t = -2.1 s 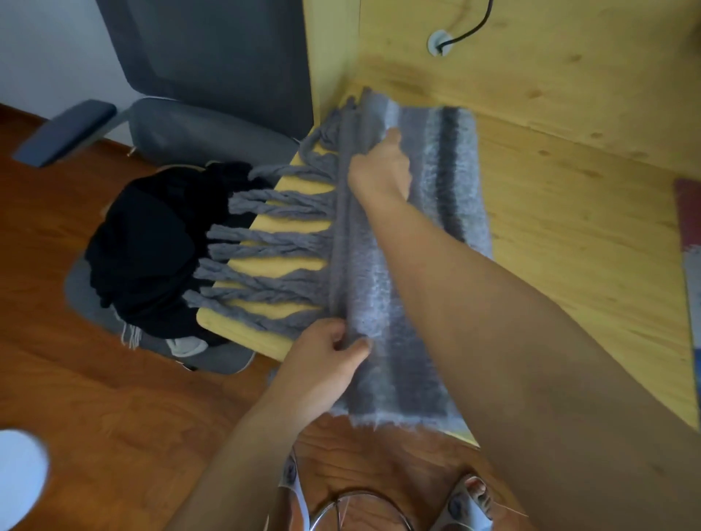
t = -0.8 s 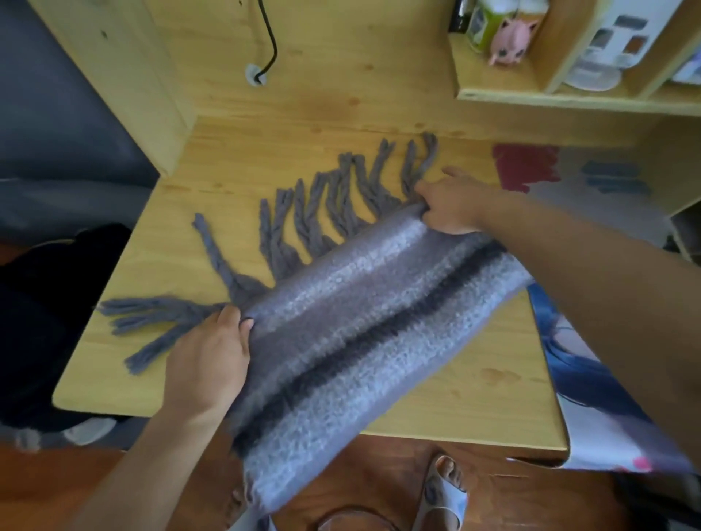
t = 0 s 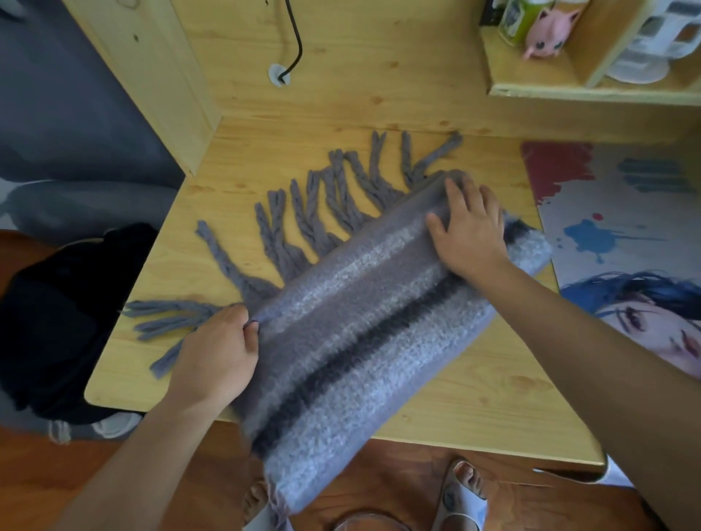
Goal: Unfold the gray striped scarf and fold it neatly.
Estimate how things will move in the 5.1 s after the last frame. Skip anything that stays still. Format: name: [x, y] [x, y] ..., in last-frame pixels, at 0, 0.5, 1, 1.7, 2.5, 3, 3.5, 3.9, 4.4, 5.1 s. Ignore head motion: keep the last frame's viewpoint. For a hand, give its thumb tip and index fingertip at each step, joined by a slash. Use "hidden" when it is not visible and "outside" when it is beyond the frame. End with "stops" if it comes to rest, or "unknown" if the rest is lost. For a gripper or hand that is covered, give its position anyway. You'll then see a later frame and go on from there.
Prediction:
gray striped fringed scarf: [372, 323] [363, 317] [365, 328] [390, 331] [380, 357] [389, 357] [388, 379] [331, 397] [310, 419] [302, 407]
left hand: [250, 319]/[239, 340] [248, 318]/[238, 337] [245, 329]/[245, 294] [375, 395]/[366, 336] [293, 497]/[332, 396] [326, 448]/[337, 400] [304, 494]/[301, 425] outside/[249, 500] [171, 485]/[221, 467] [162, 484]/[141, 473]
right hand: [434, 214]/[450, 181] [423, 196]/[421, 195] [400, 201]/[421, 195] [445, 308]/[419, 264] [448, 423]/[419, 359] [460, 461]/[431, 387] [440, 467]/[424, 418] outside/[332, 448] [302, 399]/[287, 351] [270, 381]/[257, 343]

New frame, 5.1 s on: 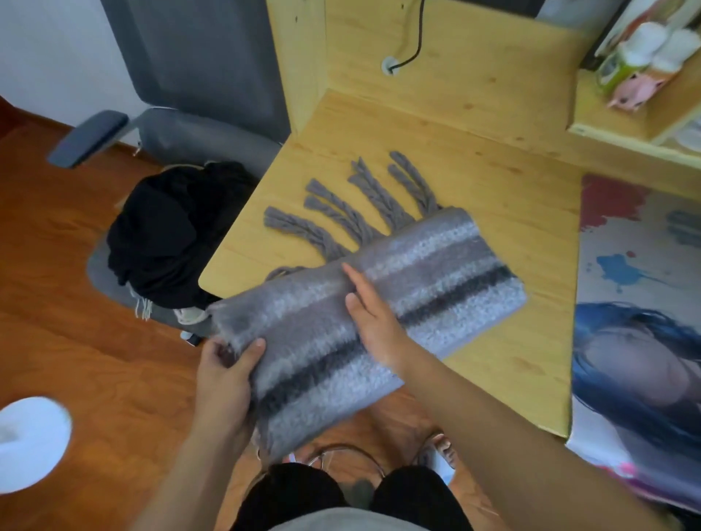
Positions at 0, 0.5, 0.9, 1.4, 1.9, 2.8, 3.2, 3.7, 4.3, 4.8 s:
gray striped fringed scarf: [361, 326] [342, 293] [368, 258] [366, 265] [371, 284] [384, 329] [390, 326] [397, 327] [398, 322] [436, 324]
left hand: [267, 344]/[252, 335] [283, 225]/[258, 194] [490, 218]/[477, 193] [449, 316]/[449, 292] [434, 239]/[452, 206] [442, 256]/[426, 253] [438, 317]/[435, 283] [471, 310]/[470, 276] [474, 300]/[477, 255] [440, 309]/[401, 300]
right hand: [342, 304]/[336, 276] [433, 317]/[433, 292] [462, 327]/[453, 304] [462, 300]/[465, 278] [459, 296]/[477, 296] [492, 276]/[500, 296] [491, 277]/[499, 295] [494, 276]/[501, 295] [491, 330]/[503, 343] [418, 362]/[407, 365]

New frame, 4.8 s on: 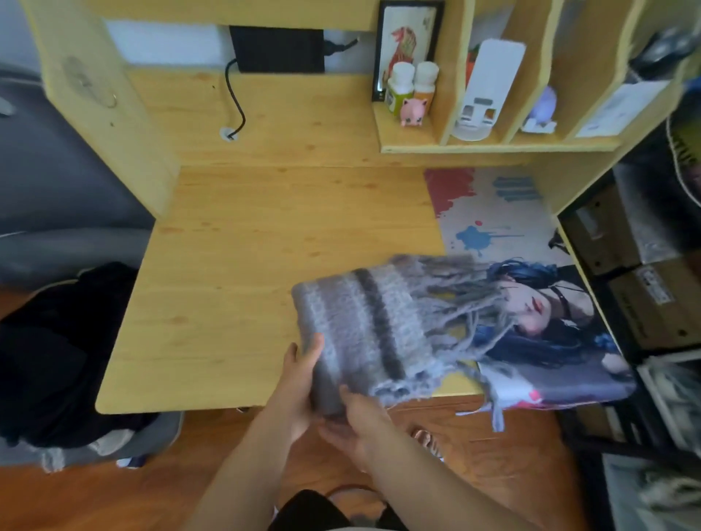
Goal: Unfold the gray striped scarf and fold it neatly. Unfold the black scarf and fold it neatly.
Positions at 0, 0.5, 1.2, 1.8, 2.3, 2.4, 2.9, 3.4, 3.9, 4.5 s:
gray striped fringed scarf: [372, 334] [364, 349] [583, 247] [488, 294] [478, 303] [475, 312] [481, 303] [498, 287] stops
black scarf: [57, 356] [57, 356] [57, 356] [57, 356] [57, 356] [57, 356] [57, 356] [57, 356] [57, 356] [41, 370]
left hand: [331, 337]/[307, 338] [339, 358]/[307, 337] outside/[680, 191] [525, 293]/[515, 299] [546, 257]/[533, 229] [543, 275]/[526, 242] [559, 291]/[539, 255] [480, 304]/[469, 284] [92, 371]/[103, 380] [32, 420]/[44, 418]
right hand: [335, 390]/[327, 397] [369, 333]/[382, 298] [667, 312]/outside [606, 348]/[587, 305] [560, 274]/[562, 251] [560, 281]/[566, 258] [551, 255]/[557, 236] [552, 283]/[554, 263] [178, 314]/[168, 305] [62, 361]/[60, 348]

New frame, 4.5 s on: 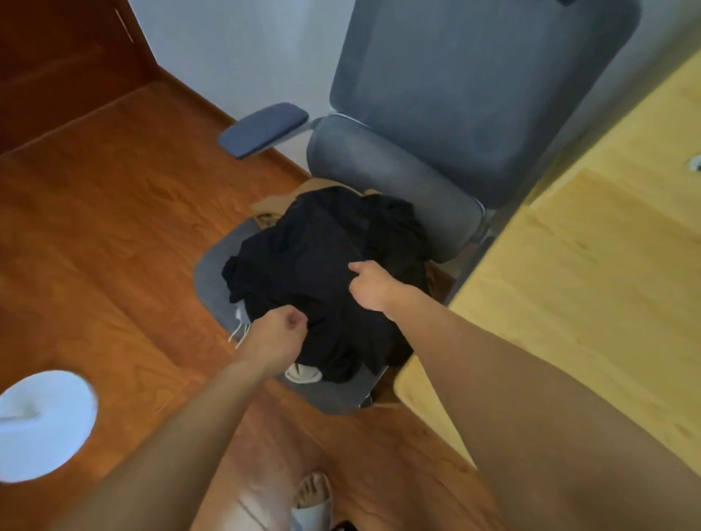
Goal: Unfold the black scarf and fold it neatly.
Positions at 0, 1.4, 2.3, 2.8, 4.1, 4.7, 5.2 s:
black scarf: [326, 274] hidden outside hidden hidden outside outside
left hand: [299, 320]/[306, 325] outside outside unknown

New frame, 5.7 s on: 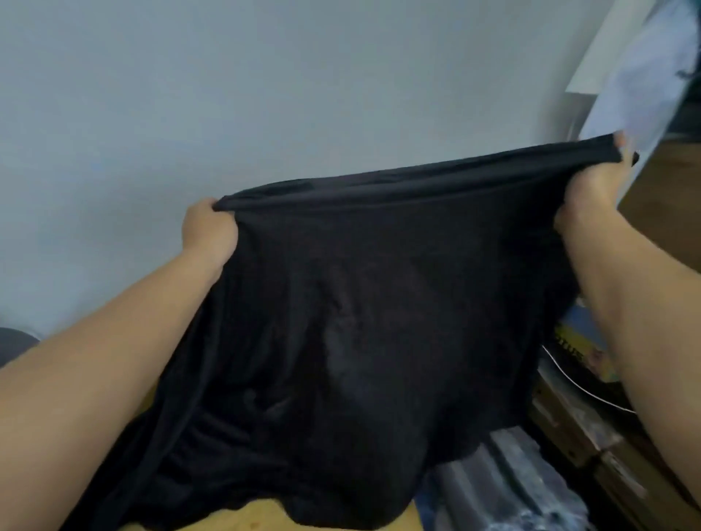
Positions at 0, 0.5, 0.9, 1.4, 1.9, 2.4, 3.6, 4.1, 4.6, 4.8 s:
black scarf: [361, 339] [351, 457] [337, 486] [330, 507] [343, 510] outside [276, 405] [303, 507] outside outside
left hand: [225, 217]/[239, 218] [310, 416]/[313, 425] outside outside outside outside outside unknown
right hand: [618, 134]/[587, 142] [655, 383]/[659, 385] [565, 491]/[572, 460] [428, 502]/[399, 479] outside/[283, 489] [300, 508]/[292, 501] [390, 293]/[382, 292] outside outside outside

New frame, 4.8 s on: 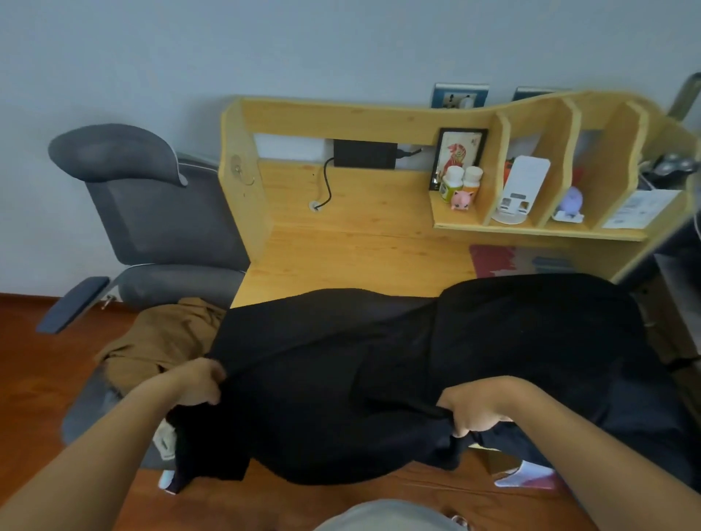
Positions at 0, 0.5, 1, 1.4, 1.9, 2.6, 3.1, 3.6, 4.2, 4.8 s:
black scarf: [416, 372] [416, 341] [375, 291] [403, 342] [421, 330] [430, 353] [386, 330] [421, 222] [409, 267] [412, 348]
left hand: [214, 400]/[222, 386] [145, 240]/[141, 241] [78, 120]/[95, 103] [151, 347]/[142, 345] [398, 350]/[365, 275] [285, 273]/[295, 266] [289, 246]/[280, 232] [243, 56]/[258, 57] [201, 247]/[216, 234] [289, 437]/[292, 391]
right hand: [463, 431]/[453, 438] [497, 266]/[477, 259] [531, 254]/[520, 222] [466, 408]/[465, 392] [437, 242]/[417, 241] [486, 357]/[447, 325] [403, 249]/[373, 245] [475, 128]/[470, 137] [455, 278]/[433, 237] [395, 392]/[388, 361]

